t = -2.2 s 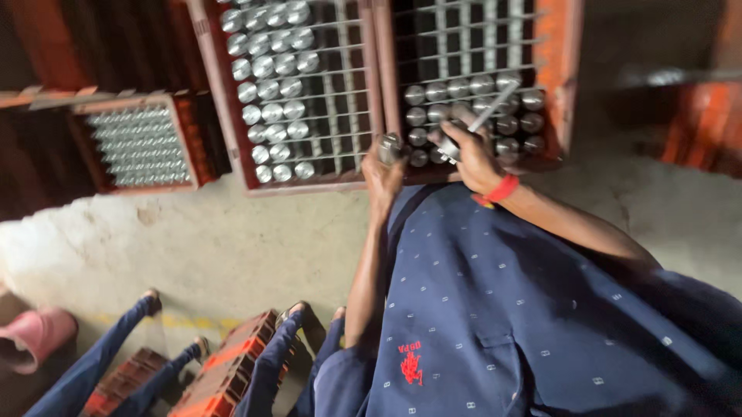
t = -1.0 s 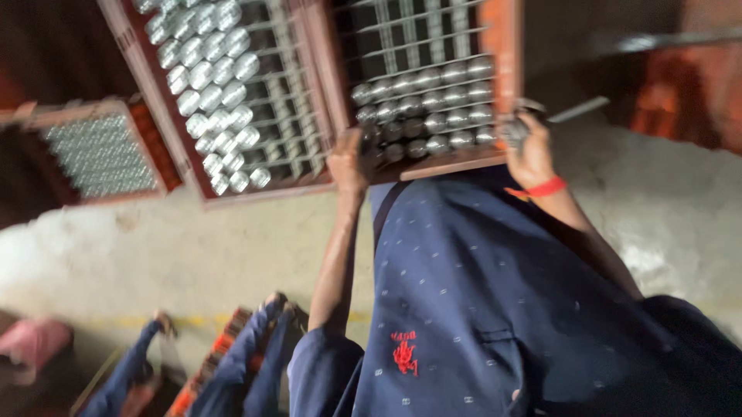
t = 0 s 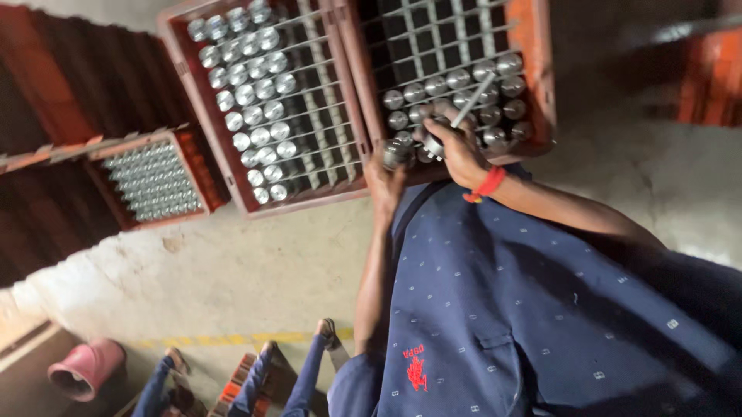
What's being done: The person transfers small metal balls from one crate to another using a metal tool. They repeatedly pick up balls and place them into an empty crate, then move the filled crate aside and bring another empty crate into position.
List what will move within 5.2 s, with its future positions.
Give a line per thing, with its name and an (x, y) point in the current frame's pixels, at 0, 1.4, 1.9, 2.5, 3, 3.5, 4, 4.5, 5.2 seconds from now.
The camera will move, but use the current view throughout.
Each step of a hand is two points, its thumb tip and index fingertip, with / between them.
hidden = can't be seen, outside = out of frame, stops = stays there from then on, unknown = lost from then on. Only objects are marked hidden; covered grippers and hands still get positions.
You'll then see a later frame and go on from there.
metal gauge tool with long rod: (448, 127) (508, 128) (480, 134) (487, 131) (540, 106) (526, 137) (490, 141) (464, 143) (484, 119)
shiny metal cylinder: (395, 152) (385, 76) stops
shiny metal cylinder: (286, 149) (285, 151) (298, 159) (473, 156) (403, 77) (410, 69) stops
shiny metal cylinder: (279, 131) (279, 131) (279, 131) (279, 131) (279, 131) (279, 131) (279, 152) (442, 164) (466, 144)
left hand: (400, 159)/(390, 140) (305, 148)/(279, 141) (317, 148)/(309, 145) (487, 166)/(464, 144) (392, 96)/(388, 68) (298, 131)/(272, 124) (303, 152)/(293, 143) (456, 182)/(449, 166) (475, 164)/(464, 149)
right hand: (428, 122)/(426, 116) (493, 118)/(493, 111) (462, 129)/(461, 122) (468, 123)/(465, 120) (522, 95)/(521, 91) (508, 126)/(510, 122) (474, 130)/(471, 123) (446, 127)/(437, 128) (466, 109)/(454, 120)

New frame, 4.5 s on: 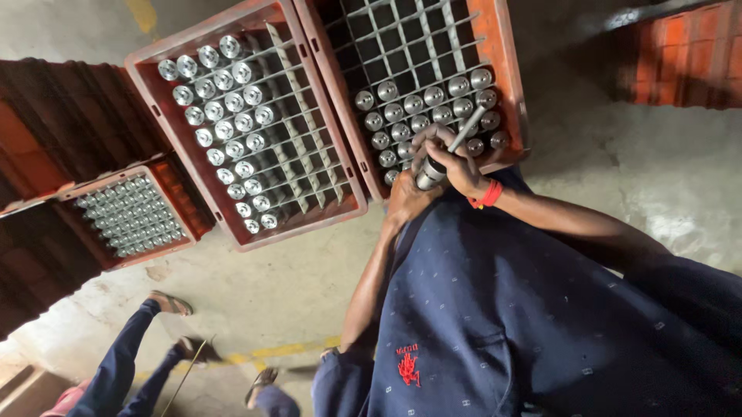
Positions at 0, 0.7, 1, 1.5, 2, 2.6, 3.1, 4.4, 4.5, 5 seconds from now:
metal gauge tool with long rod: (445, 154) (461, 128) (460, 119) (506, 95) (482, 116) (443, 126) (457, 143) (479, 120) (474, 125) (456, 141)
shiny metal cylinder: (427, 177) (448, 155) (447, 144) (401, 88) (405, 82) stops
shiny metal cylinder: (255, 141) (255, 141) (255, 141) (255, 141) (252, 142) (373, 149) (445, 162) (428, 74) stops
shiny metal cylinder: (263, 115) (263, 115) (263, 115) (263, 115) (263, 115) (263, 115) (263, 115) (250, 138) (270, 151) (437, 163)
left hand: (440, 189)/(432, 174) (457, 170)/(444, 156) (458, 155)/(442, 140) (392, 101)/(387, 83) (264, 127)/(235, 127) (380, 135)/(374, 137) (458, 176)/(446, 162) (269, 137)/(244, 131) (283, 150)/(270, 139) (449, 171)/(436, 156)
right hand: (427, 141)/(418, 142) (443, 120)/(432, 131) (460, 95)/(448, 107) (517, 65)/(496, 80) (472, 124)/(469, 123) (438, 150)/(430, 121) (455, 165)/(443, 133) (468, 138)/(468, 121) (462, 142)/(461, 127) (454, 163)/(449, 139)

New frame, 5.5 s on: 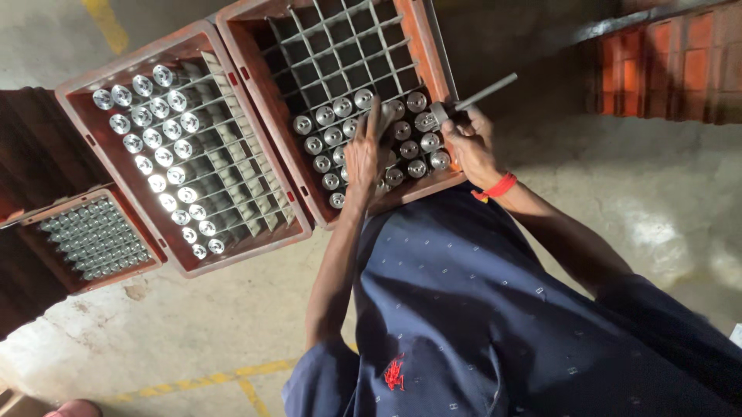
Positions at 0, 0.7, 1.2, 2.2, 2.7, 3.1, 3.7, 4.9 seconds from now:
metal gauge tool with long rod: (456, 108) (446, 131) (429, 143) (418, 144) (470, 93) (464, 120) (410, 141) (428, 119)
shiny metal cylinder: (387, 114) (388, 87) stops
shiny metal cylinder: (182, 148) (188, 146) (212, 182) (398, 168) (411, 77) stops
shiny metal cylinder: (189, 122) (189, 122) (189, 122) (189, 122) (189, 122) (189, 122) (271, 154) (306, 103)
left hand: (393, 129)/(376, 101) (207, 133)/(174, 133) (221, 182)/(216, 165) (414, 177)/(405, 158) (390, 128)/(398, 95) (215, 114)/(188, 110) (272, 146)/(275, 145) (280, 127)/(279, 109)
right hand: (441, 126)/(444, 112) (437, 149)/(436, 134) (422, 161)/(419, 147) (418, 165)/(413, 142) (458, 106)/(459, 92) (455, 137)/(452, 128) (407, 160)/(403, 142) (419, 135)/(419, 123)

